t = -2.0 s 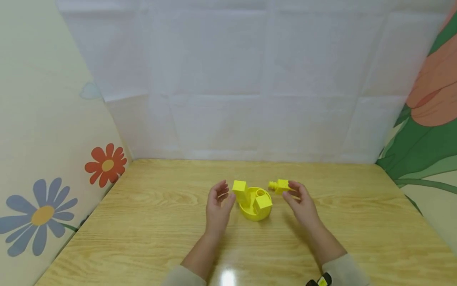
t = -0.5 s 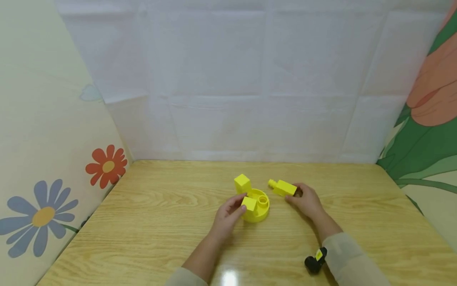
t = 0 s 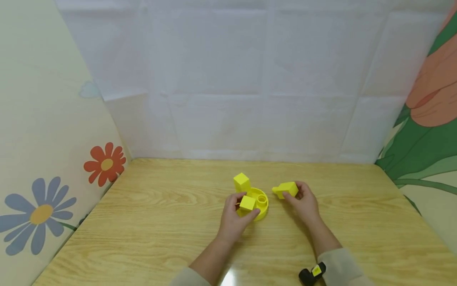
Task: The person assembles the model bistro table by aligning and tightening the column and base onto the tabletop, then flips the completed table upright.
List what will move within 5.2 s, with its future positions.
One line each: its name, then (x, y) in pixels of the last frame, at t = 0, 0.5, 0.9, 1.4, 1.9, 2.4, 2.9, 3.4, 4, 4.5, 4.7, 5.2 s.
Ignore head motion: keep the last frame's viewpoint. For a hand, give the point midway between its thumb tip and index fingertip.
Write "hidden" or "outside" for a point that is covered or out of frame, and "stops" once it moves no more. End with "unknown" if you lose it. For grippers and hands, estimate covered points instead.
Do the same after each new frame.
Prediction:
yellow square screw-in table leg: (286, 190) (285, 192) (280, 193) (271, 194) (267, 197) (266, 198) (267, 198) (267, 198) (270, 197) (272, 199) stops
right hand: (273, 187) (268, 185) (262, 185) (253, 187) (249, 190) (249, 190) (251, 187) (255, 186) (259, 188) (260, 192) (261, 193) (262, 197)

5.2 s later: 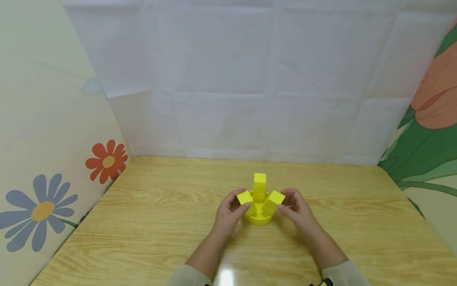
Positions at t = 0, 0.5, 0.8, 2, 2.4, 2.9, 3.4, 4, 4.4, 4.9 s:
right hand: (264, 197) (258, 199) (259, 199) (250, 195) (253, 193) (251, 189) (257, 189) (261, 192) (261, 193) (263, 198)

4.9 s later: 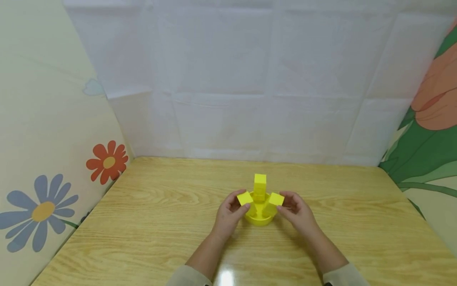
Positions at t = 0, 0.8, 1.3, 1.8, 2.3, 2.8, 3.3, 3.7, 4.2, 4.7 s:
yellow round tabletop with legs: (260, 209) (260, 209) (259, 209) (259, 209) (259, 208) (257, 202) (253, 199) (250, 197) (253, 192) (259, 194)
yellow square screw-in table leg: (273, 203) (273, 204) (272, 205) (272, 206) (274, 205) (278, 201) (276, 203) (272, 202) (261, 216) (252, 222)
left hand: (233, 197) (233, 196) (233, 195) (233, 195) (231, 195) (236, 200) (234, 194) (231, 192) (238, 188) (244, 192)
right hand: (263, 199) (260, 199) (257, 200) (254, 203) (256, 204) (260, 198) (259, 198) (257, 195) (256, 181) (252, 190)

